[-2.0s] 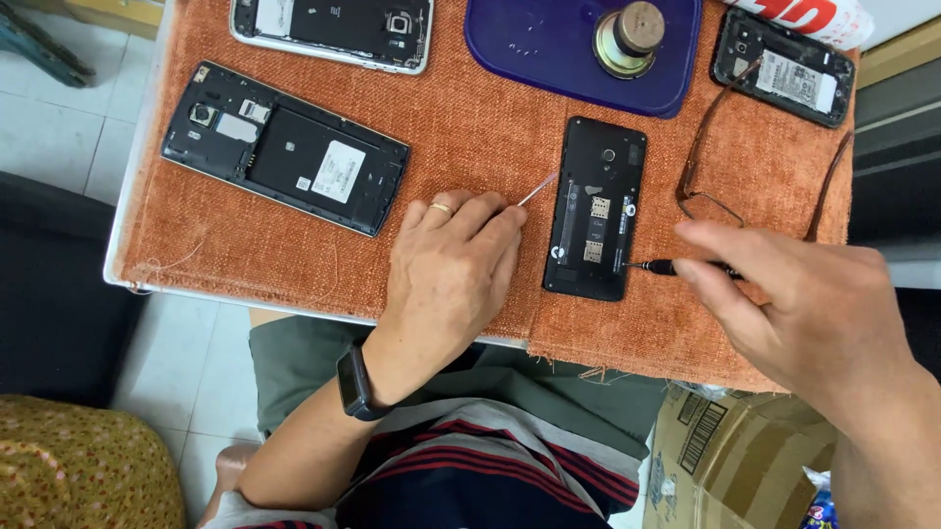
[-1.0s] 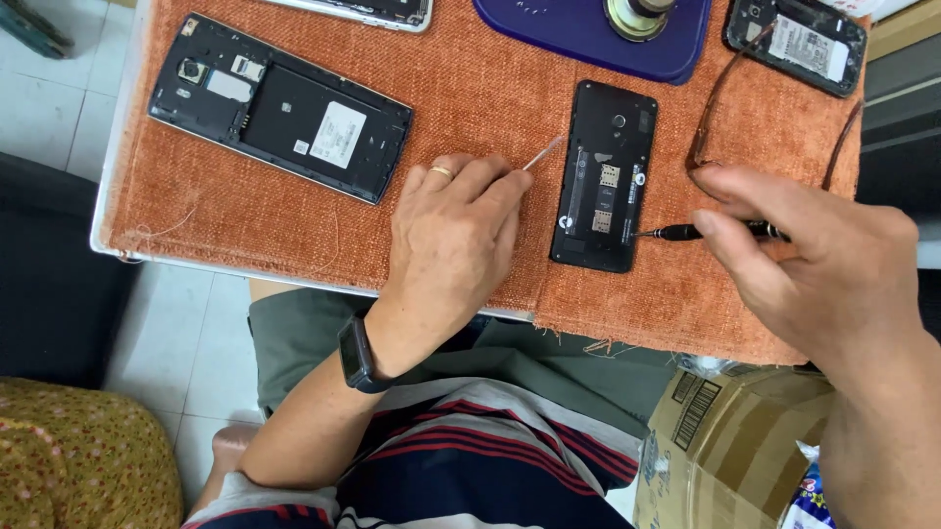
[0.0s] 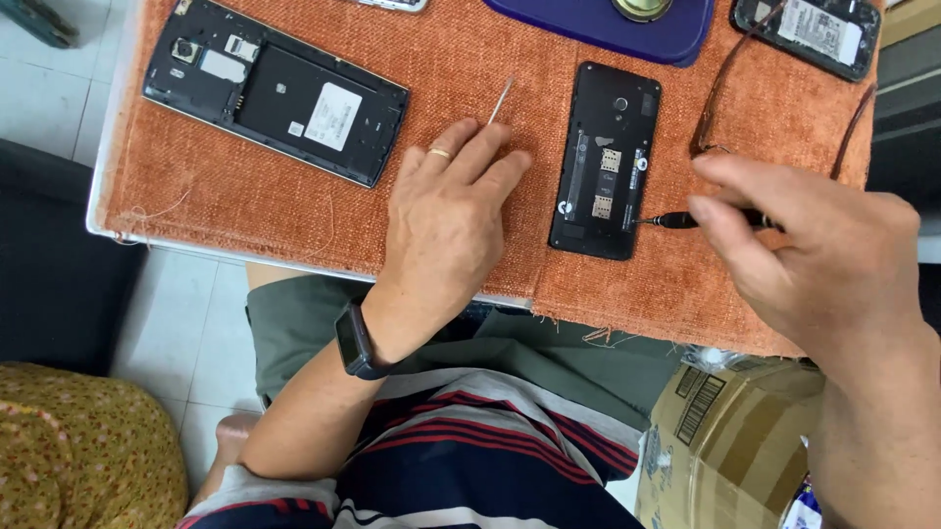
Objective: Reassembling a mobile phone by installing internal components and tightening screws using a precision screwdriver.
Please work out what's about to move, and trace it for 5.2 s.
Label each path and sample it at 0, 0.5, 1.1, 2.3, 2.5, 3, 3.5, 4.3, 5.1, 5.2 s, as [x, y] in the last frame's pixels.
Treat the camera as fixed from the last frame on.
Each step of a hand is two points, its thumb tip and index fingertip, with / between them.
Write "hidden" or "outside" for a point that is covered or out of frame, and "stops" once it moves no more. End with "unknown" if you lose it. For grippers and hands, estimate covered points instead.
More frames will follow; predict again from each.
black precision screwdriver: [720, 219] [719, 225] [724, 216] [708, 213] [722, 232] [723, 238] [719, 234] [729, 230] [721, 225] [720, 226]
blue-handled flat screwdriver: [487, 128] [482, 140] [489, 122] [501, 157] [503, 163] [503, 158] [507, 161] stops
left hand: [481, 181]/[524, 154] [490, 177]/[526, 157] [493, 176]/[525, 155] [491, 197]/[499, 206] [504, 189]/[516, 189] [501, 183]/[524, 171] stops
right hand: [705, 199]/[700, 175] [704, 225]/[690, 167] [706, 209]/[698, 154] [743, 169]/[780, 209] [734, 222]/[701, 165] [714, 203]/[705, 186] [735, 231]/[690, 179] [737, 235]/[685, 143] [725, 222]/[692, 147] [713, 208]/[689, 168]

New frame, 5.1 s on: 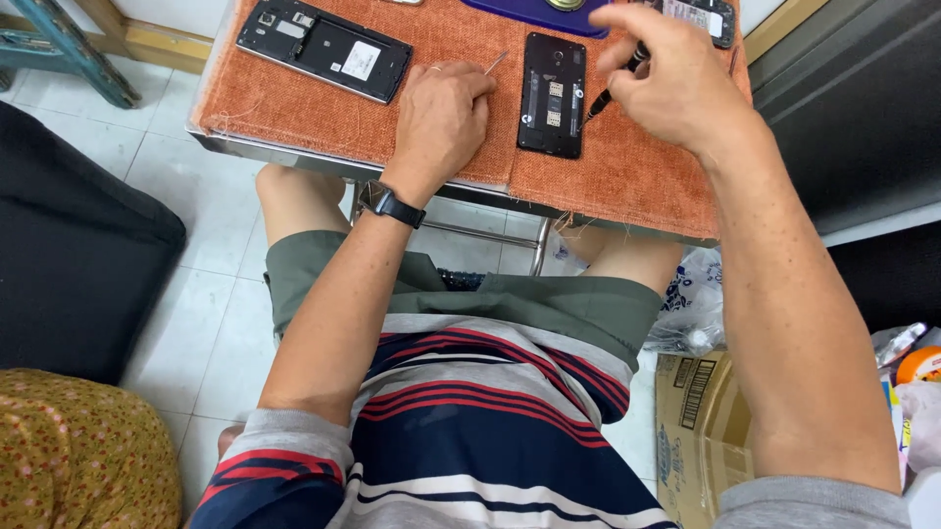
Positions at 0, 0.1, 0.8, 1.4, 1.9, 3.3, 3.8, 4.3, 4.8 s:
right hand: [622, 69]/[592, 25] [613, 61]/[594, 41] [608, 58]/[599, 36] [615, 67]/[591, 25] [607, 62]/[593, 43] [613, 71]/[598, 27] [610, 75]/[582, 38] [603, 64]/[596, 36] [612, 73]/[586, 31]

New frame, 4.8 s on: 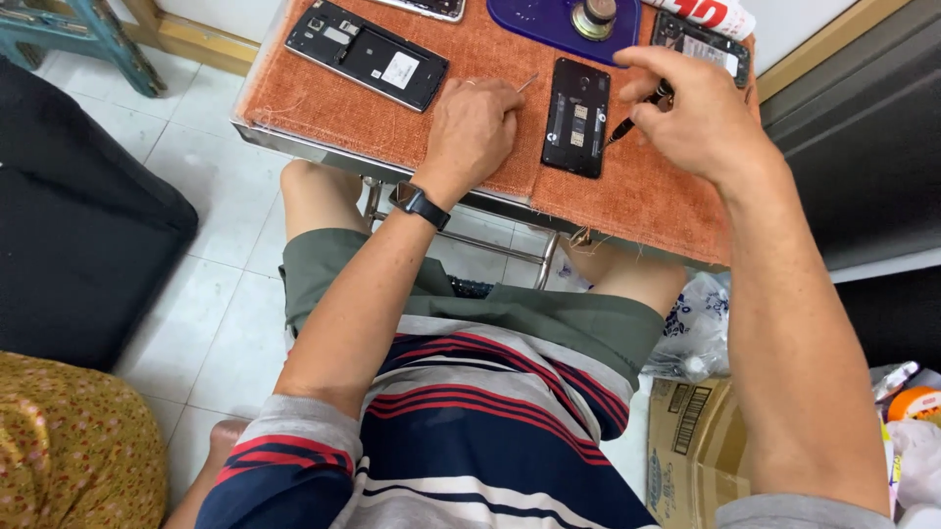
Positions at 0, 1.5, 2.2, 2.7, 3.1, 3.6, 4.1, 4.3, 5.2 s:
right hand: [640, 101]/[618, 61] [644, 92]/[641, 64] [642, 95]/[639, 62] [650, 100]/[635, 32] [647, 106]/[628, 49] [636, 95]/[635, 67] [644, 86]/[621, 53] [643, 91]/[634, 62] [638, 100]/[629, 77]

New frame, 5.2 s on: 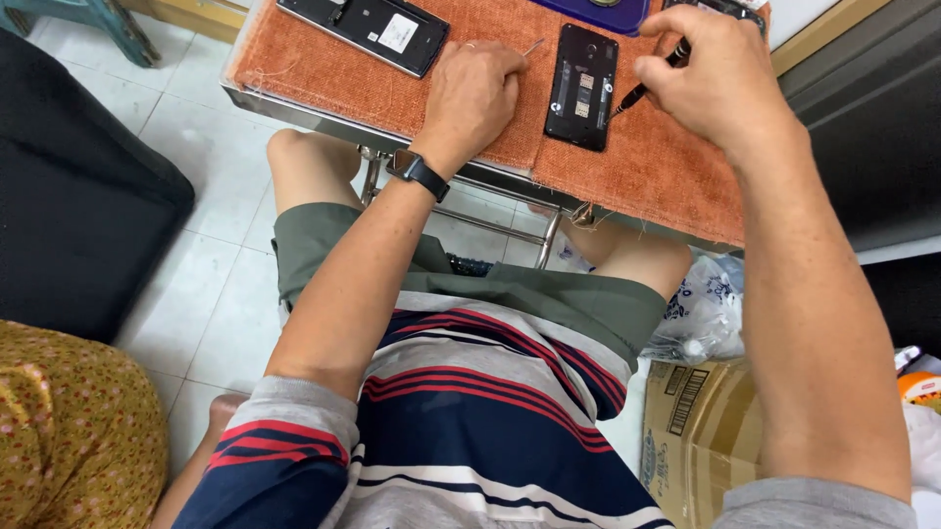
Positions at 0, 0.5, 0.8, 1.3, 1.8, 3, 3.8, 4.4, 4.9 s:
left hand: [512, 67]/[527, 70] [512, 68]/[527, 69] [511, 68]/[526, 69] [511, 67]/[527, 68] [513, 64]/[527, 70] [513, 69]/[531, 67] [513, 75]/[523, 62] [560, 115]/[567, 103] [580, 140]/[561, 82]
right hand: [649, 64]/[639, 39] [647, 69]/[634, 29] [652, 66]/[639, 33] [646, 69]/[634, 27] [649, 61]/[640, 19] [645, 44]/[657, 11] [652, 65]/[639, 23] [654, 52]/[646, 41] [665, 50]/[644, 8]

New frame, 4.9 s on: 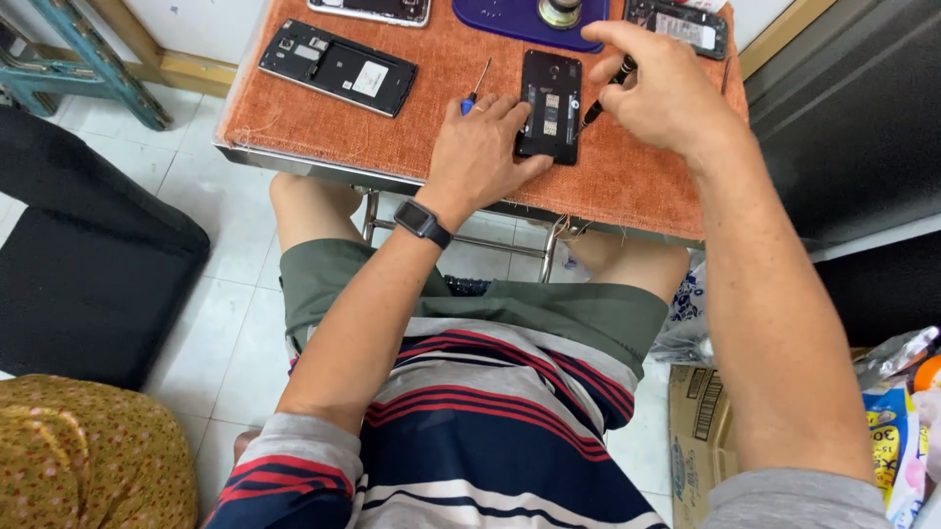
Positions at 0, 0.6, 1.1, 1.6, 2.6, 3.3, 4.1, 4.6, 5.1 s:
blue-handled flat screwdriver: [470, 100] [471, 89] [492, 78] [491, 74] [485, 80] [465, 68] [466, 69] [469, 72] [474, 79]
left hand: [549, 159]/[525, 107] [527, 136]/[516, 109] [493, 104]/[485, 62] [502, 89]/[509, 98] [501, 94]/[491, 57] [477, 73]/[483, 68] [481, 78]/[492, 71] [482, 81]/[491, 69] [489, 88]/[496, 71]
right hand: [610, 69]/[587, 33] [618, 85]/[592, 36] [600, 82]/[589, 45] [608, 78]/[586, 43] [614, 85]/[592, 42] [611, 84]/[583, 40] [608, 78]/[592, 53] [606, 84]/[576, 47] [609, 73]/[588, 44]

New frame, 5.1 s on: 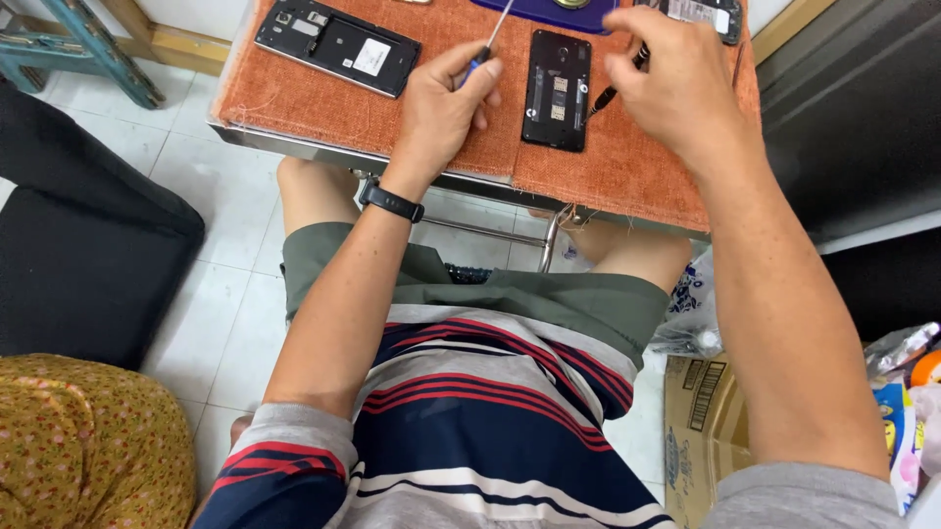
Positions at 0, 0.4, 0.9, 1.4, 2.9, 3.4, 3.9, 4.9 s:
black precision screwdriver: [623, 76] [623, 78] [620, 72] outside [718, 199] [707, 179] [699, 171] [676, 137]
blue-handled flat screwdriver: [481, 56] [484, 55] [498, 76] [473, 66] outside [513, 62] [518, 117] [524, 121]
left hand: [496, 66]/[504, 48] [495, 65]/[503, 51] [512, 85]/[508, 61] [478, 69]/[479, 62] outside [521, 74]/[531, 55] [524, 128]/[536, 112] [528, 127]/[535, 117]
right hand: [622, 52]/[602, 20] [622, 68]/[604, 17] [616, 64]/[605, 7] outside [737, 194]/[713, 200] [728, 170]/[716, 177] [721, 162]/[708, 173] [680, 130]/[718, 92]

